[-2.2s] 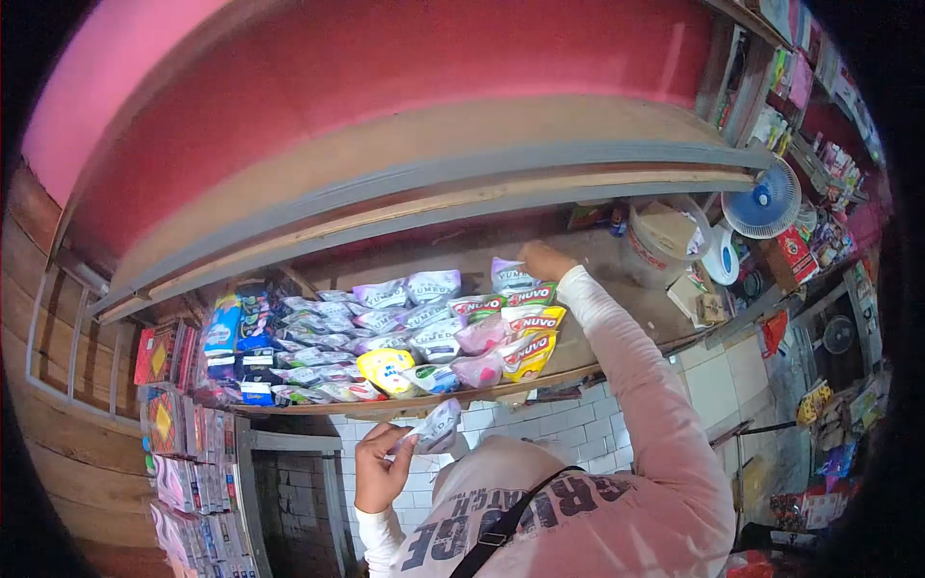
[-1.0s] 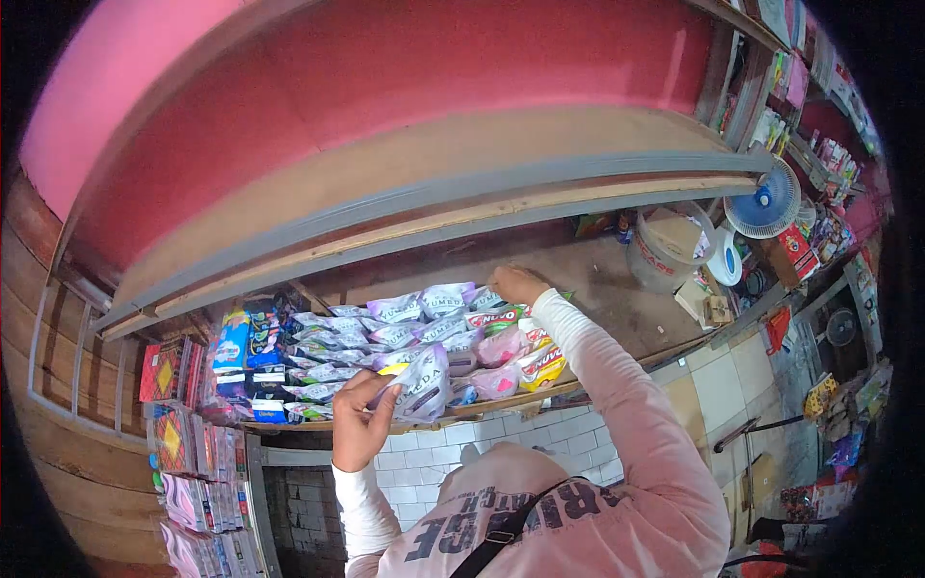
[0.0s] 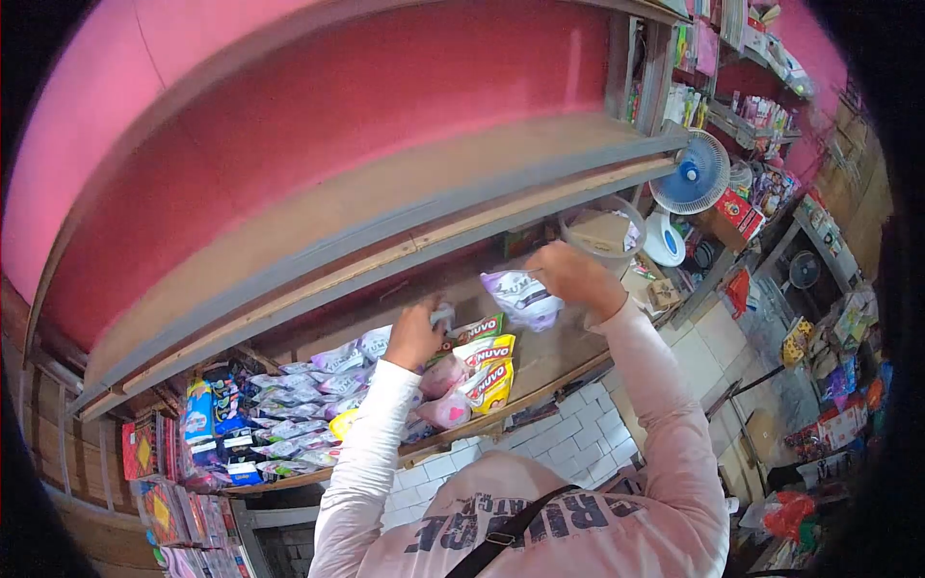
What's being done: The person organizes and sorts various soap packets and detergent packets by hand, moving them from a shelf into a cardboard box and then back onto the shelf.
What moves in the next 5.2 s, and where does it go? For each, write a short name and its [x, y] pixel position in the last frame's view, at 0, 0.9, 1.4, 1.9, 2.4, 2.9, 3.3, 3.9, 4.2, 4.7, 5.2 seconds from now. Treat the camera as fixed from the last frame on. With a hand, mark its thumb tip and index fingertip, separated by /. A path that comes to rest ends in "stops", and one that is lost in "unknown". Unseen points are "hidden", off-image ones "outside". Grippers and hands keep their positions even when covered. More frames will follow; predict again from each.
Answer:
white and purple Yumeda pouch: [441, 316] [422, 330] [424, 322] hidden hidden hidden hidden hidden hidden hidden hidden
white and purple Yumeda pouch: [523, 298] [448, 319] [455, 316] [466, 317] hidden hidden hidden hidden hidden hidden hidden
left hand: [442, 323]/[440, 297] [409, 325]/[412, 320] [414, 330]/[414, 316] [481, 412]/[489, 406] [523, 502]/[531, 497] outside outside outside outside outside outside
right hand: [532, 277]/[533, 276] [460, 308]/[463, 310] [470, 303]/[463, 297] [573, 387]/[573, 379] outside outside outside outside outside outside outside

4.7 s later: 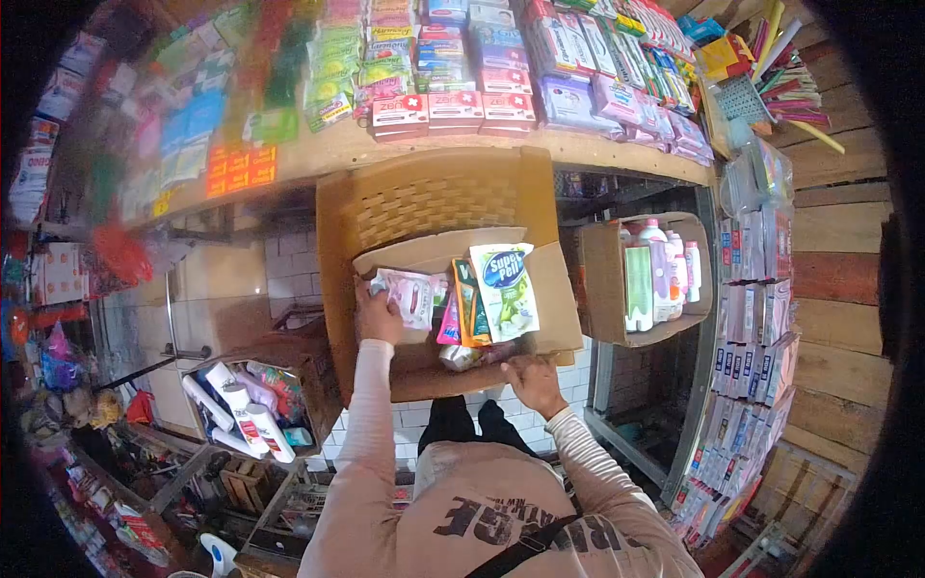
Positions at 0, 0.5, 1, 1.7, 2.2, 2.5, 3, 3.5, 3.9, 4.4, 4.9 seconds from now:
white and pink Yumeda pouch: [409, 296] [522, 326] [586, 360] [576, 363] [579, 365] [577, 363] [574, 364] [575, 367] [573, 364] [570, 364] [568, 373]
white and purple Yumeda pouch: hidden hidden hidden hidden hidden [527, 304] [527, 304] [527, 304] [527, 304] [527, 304] [509, 295]
white and green Super Pell pouch: [504, 290] [504, 290] [503, 290] [407, 305] [408, 302] [408, 302] hidden hidden hidden hidden hidden
green and orange Wipol pouch: [470, 302] [470, 302] [470, 302] [470, 302] [490, 296] [468, 297] [410, 316] [409, 302] [404, 318] [399, 340] [399, 340]
pink and purple detergent pouch: [449, 316] hidden hidden hidden hidden hidden [467, 290] [452, 286] [404, 311] [414, 305] [422, 312]
left hand: [389, 302]/[385, 294] [480, 310]/[482, 307] [503, 297]/[478, 278] [400, 318]/[390, 300] [497, 305]/[467, 286] [460, 308]/[444, 294] [466, 318]/[456, 295] [440, 311]/[436, 302] [391, 320]/[392, 323] [460, 314]/[450, 290] [509, 323]/[510, 318]
right hand: [505, 367]/[512, 363] [550, 341]/[546, 335] [600, 373]/[595, 380] [593, 377]/[589, 387] [596, 379]/[590, 391] [593, 378]/[591, 393] [591, 379]/[584, 391] [590, 383]/[584, 394] [590, 378]/[584, 389] [582, 382]/[578, 393] [580, 392]/[575, 404]

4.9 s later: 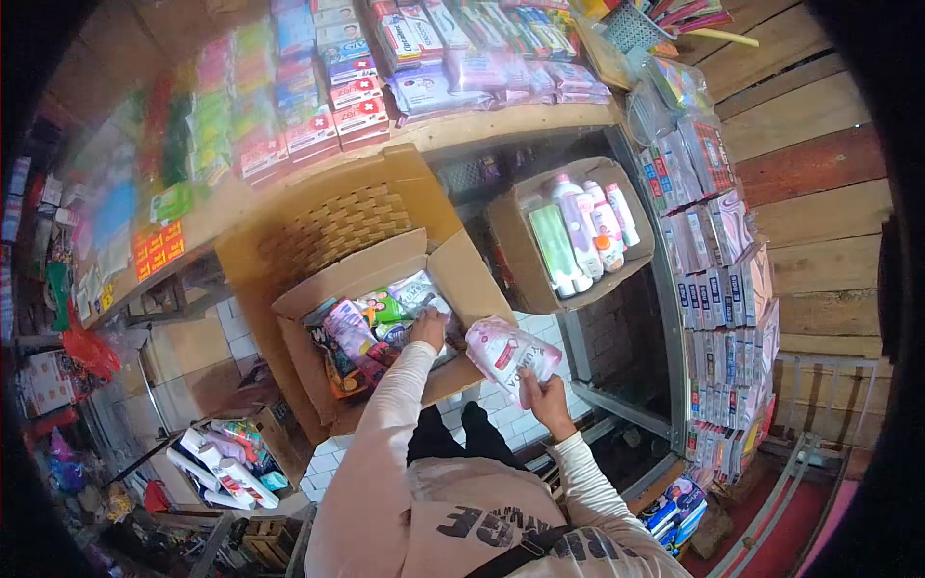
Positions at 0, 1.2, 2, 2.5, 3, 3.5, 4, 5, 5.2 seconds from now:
white and pink Yumeda pouch: [512, 357] outside outside outside outside outside outside outside outside
white and purple Yumeda pouch: [419, 296] outside outside outside outside outside outside outside outside
left hand: [442, 323]/[442, 318] outside outside outside outside outside outside outside outside
right hand: [524, 373]/[526, 386] [482, 565]/outside outside outside outside outside outside outside outside

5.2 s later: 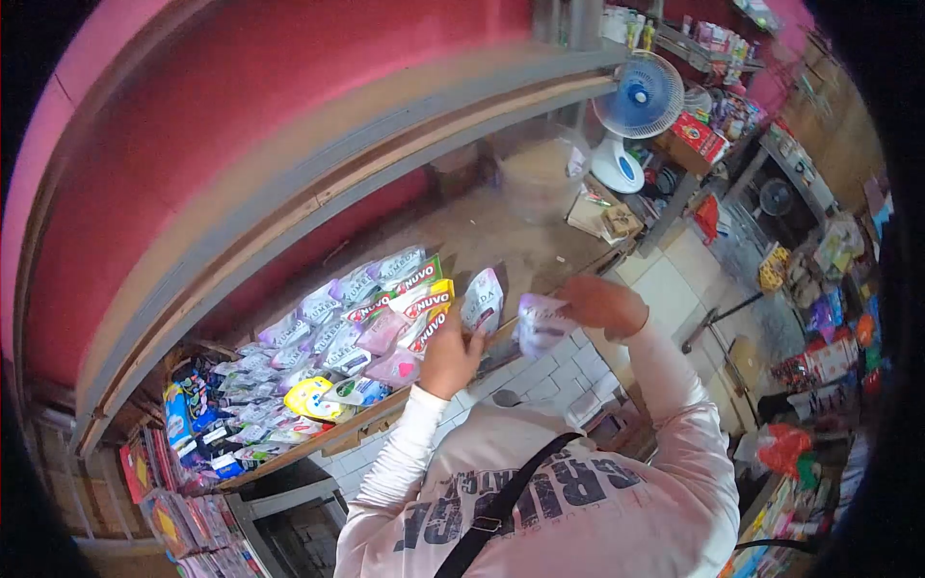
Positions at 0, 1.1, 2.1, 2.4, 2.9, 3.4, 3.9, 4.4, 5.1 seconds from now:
white and purple Yumeda pouch: [541, 324] [473, 274] [464, 274] [463, 276] [473, 273] stops
left hand: [481, 333]/[462, 303] [475, 304]/[473, 299] [476, 302]/[451, 278] [491, 328]/[455, 317] [534, 452]/[521, 454] [561, 562]/[554, 565] outside outside outside
right hand: [563, 314]/[561, 304] [487, 260]/[483, 258] [478, 275]/[472, 270] [480, 276]/[472, 270] [483, 316]/[470, 316] [542, 451]/[530, 452] [509, 500]/[498, 499] [496, 524]/[488, 520] [489, 529]/[482, 522]

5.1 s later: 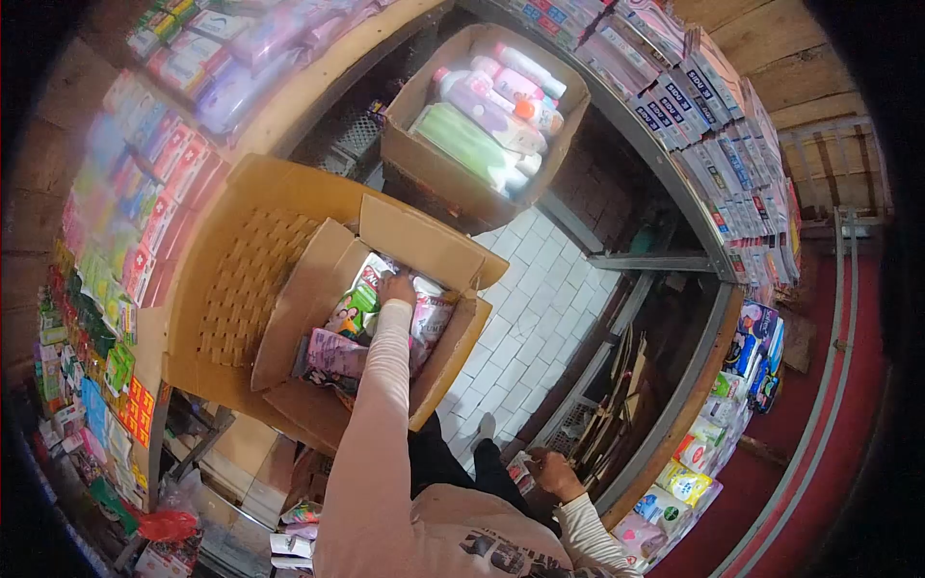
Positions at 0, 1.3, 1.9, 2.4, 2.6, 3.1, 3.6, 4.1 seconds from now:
white and purple Yumeda pouch: [403, 285] [480, 370] [539, 433] [533, 439] [553, 433] [594, 499] outside outside
white and purple Yumeda pouch: hidden hidden hidden [380, 270] [380, 280] [403, 346] [517, 570] [526, 565]
left hand: [412, 286]/[403, 276] [440, 377]/[454, 357] [408, 286]/[404, 276] [387, 279]/[383, 281] [379, 293]/[366, 291] [371, 351]/[379, 320] [560, 556]/[556, 551] [558, 555]/[559, 551]
right hand: [529, 463]/[532, 455] [504, 431]/[508, 402] [546, 457]/[550, 449] [549, 457]/[551, 457] [571, 460]/[571, 461] [617, 549]/[607, 550] outside outside

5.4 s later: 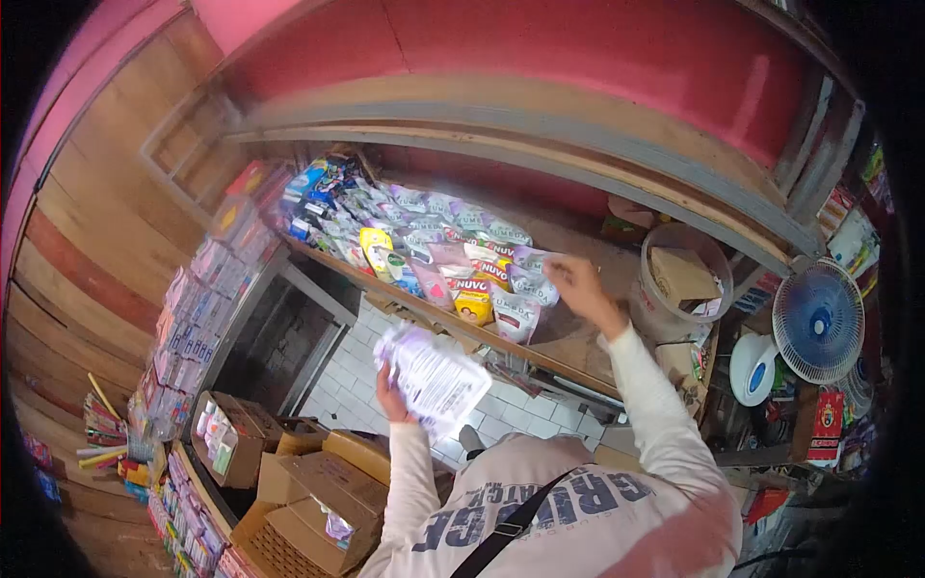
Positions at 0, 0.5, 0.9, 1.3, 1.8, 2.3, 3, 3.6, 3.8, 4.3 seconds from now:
white and purple Yumeda pouch: [432, 379] [541, 330] [571, 325] [612, 281] [565, 254] [541, 249] [537, 241] hidden hidden hidden
left hand: [383, 365]/[397, 350] [494, 304]/[516, 294] [552, 306]/[579, 318] [537, 303]/[533, 292] [544, 264]/[545, 263] [544, 268]/[541, 268] [439, 327]/[434, 317] [348, 446]/[347, 444] [298, 488]/[300, 488] [320, 492]/[318, 495]
right hand: [546, 271]/[547, 263] [576, 350]/[565, 340] [602, 358]/[594, 339] [626, 268]/[635, 275] [575, 246]/[575, 243] [544, 240]/[544, 241] [539, 228]/[542, 223] [360, 375]/[358, 372] [340, 419]/[340, 416] [331, 438]/[331, 433]

